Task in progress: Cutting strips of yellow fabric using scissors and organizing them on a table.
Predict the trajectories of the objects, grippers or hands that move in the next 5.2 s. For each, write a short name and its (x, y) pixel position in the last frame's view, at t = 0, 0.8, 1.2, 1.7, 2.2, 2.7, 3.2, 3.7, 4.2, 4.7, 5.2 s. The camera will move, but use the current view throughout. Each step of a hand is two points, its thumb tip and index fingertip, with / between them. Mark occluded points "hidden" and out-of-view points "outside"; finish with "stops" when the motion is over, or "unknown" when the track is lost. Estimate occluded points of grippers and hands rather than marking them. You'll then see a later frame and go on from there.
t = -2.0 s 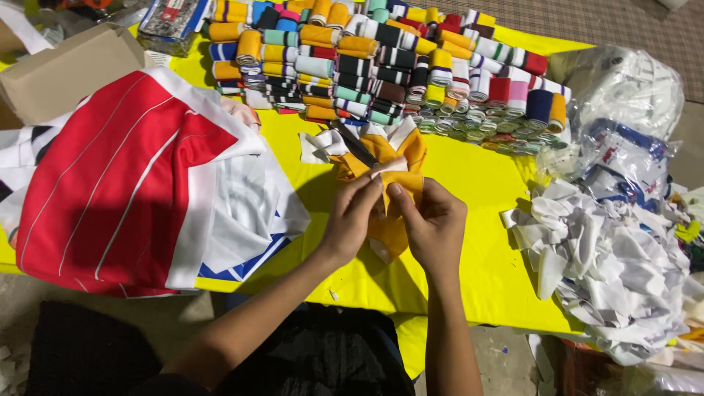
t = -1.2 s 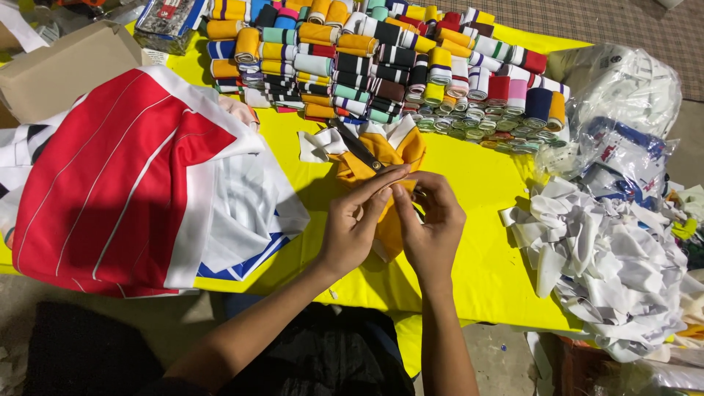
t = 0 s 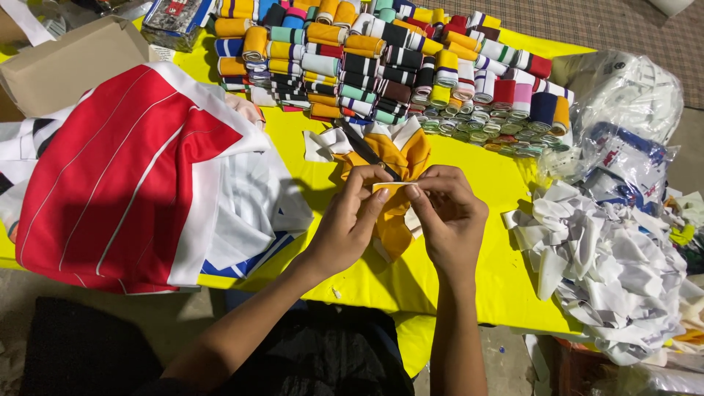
yellow fabric strip with white backing: (393, 215) (376, 157) (349, 149) (334, 174) (337, 172) (343, 167) (348, 167) (374, 184) (372, 179) (380, 200) (388, 202)
left hand: (382, 192)/(389, 182) (348, 89)/(352, 90) (293, 67)/(296, 74) (240, 90)/(247, 90) (235, 96)/(242, 110) (235, 99)/(242, 104) (242, 88)/(244, 91) (357, 156)/(358, 158) (396, 197)/(398, 188) (384, 203)/(390, 167) (384, 236)/(408, 237)
right hand: (408, 186)/(414, 182) (389, 221)/(404, 237) (399, 236)/(405, 246) (406, 249)/(409, 243) (431, 228)/(432, 243) (437, 231)/(443, 244) (447, 216)/(450, 231) (421, 190)/(423, 196) (401, 184)/(395, 186) (396, 197)/(393, 195) (410, 161)/(400, 153)

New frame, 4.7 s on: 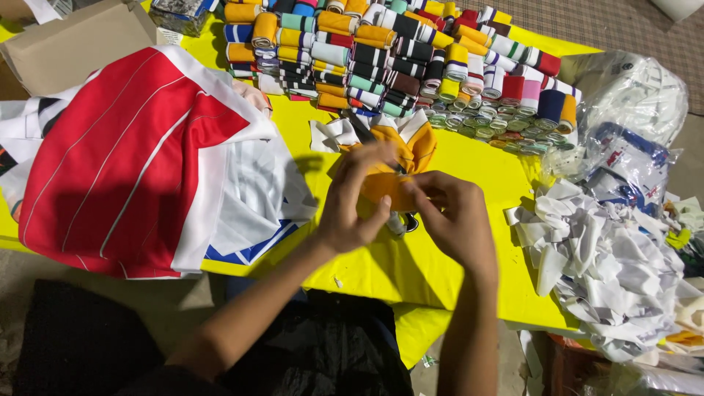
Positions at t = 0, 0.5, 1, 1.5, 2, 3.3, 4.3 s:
yellow fabric strip with white backing: (387, 191) (395, 194) (374, 209) (371, 189) (371, 182) (370, 172) (369, 165)
left hand: (391, 195)/(399, 158) (389, 228)/(412, 230) (376, 227)/(367, 223) (371, 158)/(376, 154) (370, 154)/(381, 146) (370, 157)/(377, 141) (371, 157)/(372, 127)
right hand: (403, 189)/(400, 187) (420, 153)/(409, 145) (383, 169)/(381, 162) (382, 158)/(397, 124) (393, 159)/(387, 148) (383, 157)/(385, 145) (385, 159)/(385, 152)

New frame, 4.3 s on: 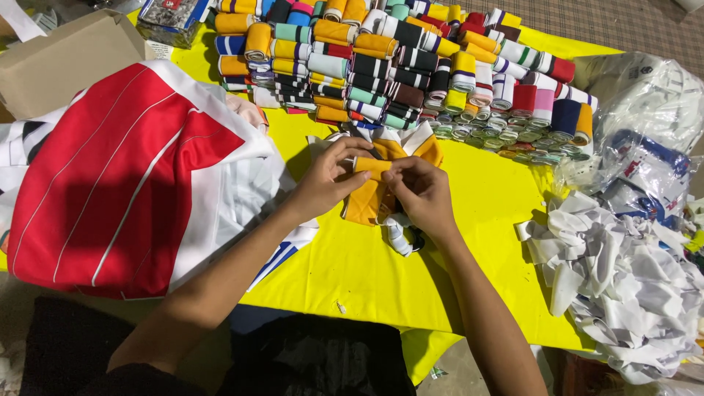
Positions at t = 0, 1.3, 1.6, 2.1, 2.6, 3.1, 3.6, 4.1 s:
yellow fabric strip with white backing: (368, 185) (371, 186) (370, 187) (371, 181) (371, 179) (372, 169) stops
left hand: (371, 177)/(371, 145) (359, 172)/(374, 160) (366, 173)/(376, 159) (368, 180)/(371, 162) (362, 162)/(371, 156) (369, 175)/(371, 150) (368, 180)/(377, 162) (362, 175)/(373, 156)

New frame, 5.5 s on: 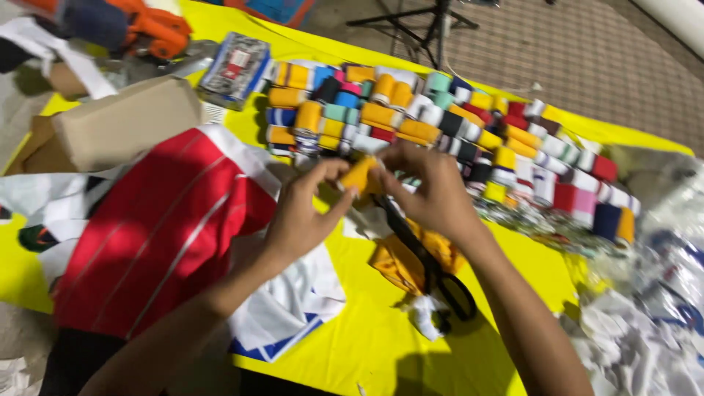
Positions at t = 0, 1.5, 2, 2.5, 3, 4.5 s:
yellow fabric strip with white backing: (359, 175) (315, 91) (323, 93) stops
black scissors: (420, 253) (420, 253) (420, 253) (420, 262) (424, 260) (446, 264)
yellow fabric piece with white border: (405, 255) (405, 255) (405, 255) (405, 255) (403, 242) (346, 239)
left hand: (353, 192)/(347, 168) (310, 99)/(308, 107) (362, 205)/(362, 196) (367, 239)/(368, 233) (343, 206)/(339, 201) (291, 200)/(301, 196)
right hand: (372, 175)/(371, 163) (326, 102)/(326, 98) (388, 237)/(395, 222) (432, 314)/(442, 280) (438, 320)/(448, 287) (471, 312)/(466, 281)

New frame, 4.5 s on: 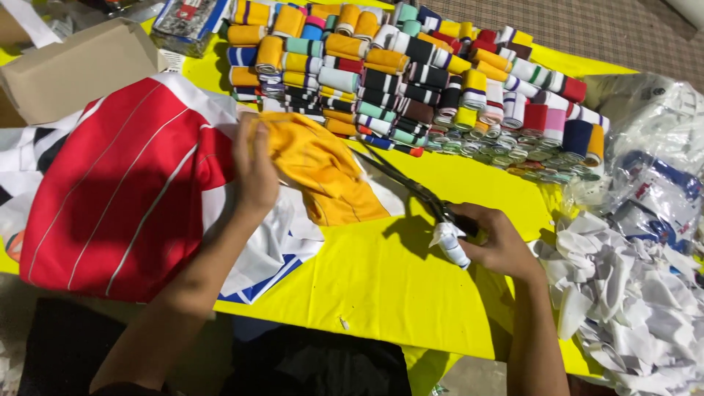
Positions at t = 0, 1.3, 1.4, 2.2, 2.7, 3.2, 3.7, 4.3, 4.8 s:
black scissors: (421, 191) (430, 177) stops
yellow fabric piece with white border: (317, 167) (355, 198) (352, 197) (334, 190) (332, 202) (349, 198) stops
left hand: (257, 126)/(269, 124) (351, 177)/(359, 188) (343, 174)/(351, 182) (352, 197)/(379, 197) (348, 207)/(369, 190) (353, 187)/(345, 168) (371, 176)/(380, 144) (387, 208)/(397, 184) (366, 192)/(385, 196)
right hand: (448, 241)/(444, 213) (380, 230)/(380, 209) (375, 225)/(373, 214) (429, 193)/(394, 198) (372, 211)/(394, 195) (408, 189)/(421, 189) (389, 207)/(413, 164) (415, 184)/(416, 177) (425, 180)/(430, 174)

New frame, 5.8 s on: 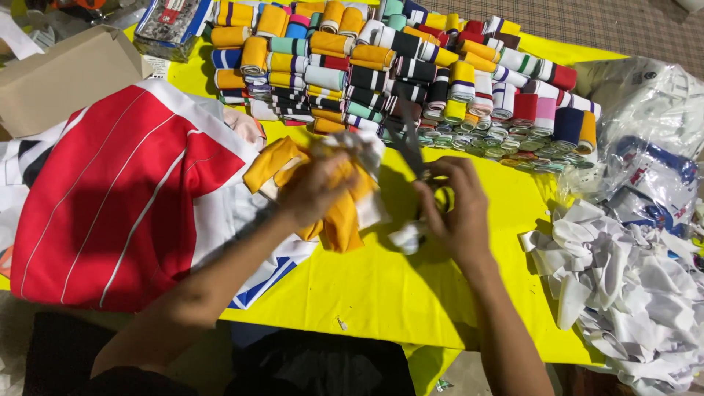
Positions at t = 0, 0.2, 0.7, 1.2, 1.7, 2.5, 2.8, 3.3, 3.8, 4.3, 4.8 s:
black scissors: (420, 171) (379, 186) (394, 201) (402, 220) stops
yellow fabric piece with white border: (324, 192) (314, 198) (309, 205) (306, 229) stops
blue and white fabric roll: (367, 140) (367, 140) (367, 140) (366, 155) (368, 158) (365, 153) (367, 156) (368, 146) (356, 88) (353, 99) hidden
left hand: (341, 167)/(354, 157) (396, 193)/(396, 209) (336, 232)/(340, 224) (367, 180)/(372, 167) (367, 167)/(372, 151) (365, 165)/(368, 136) (367, 165)/(370, 151) (364, 158)/(358, 135) (352, 132)/(356, 97) (346, 144)/(354, 108) (345, 149)/(354, 104)
right hand: (415, 184)/(427, 170) (378, 198)/(385, 180) (405, 220)/(407, 198) (385, 200)/(395, 180) (375, 170)/(381, 157) (376, 165)/(379, 143) (377, 164)/(378, 152) (378, 160)/(383, 145) (369, 105)/(365, 85) (358, 115)/(360, 98) (364, 108)/(364, 100)

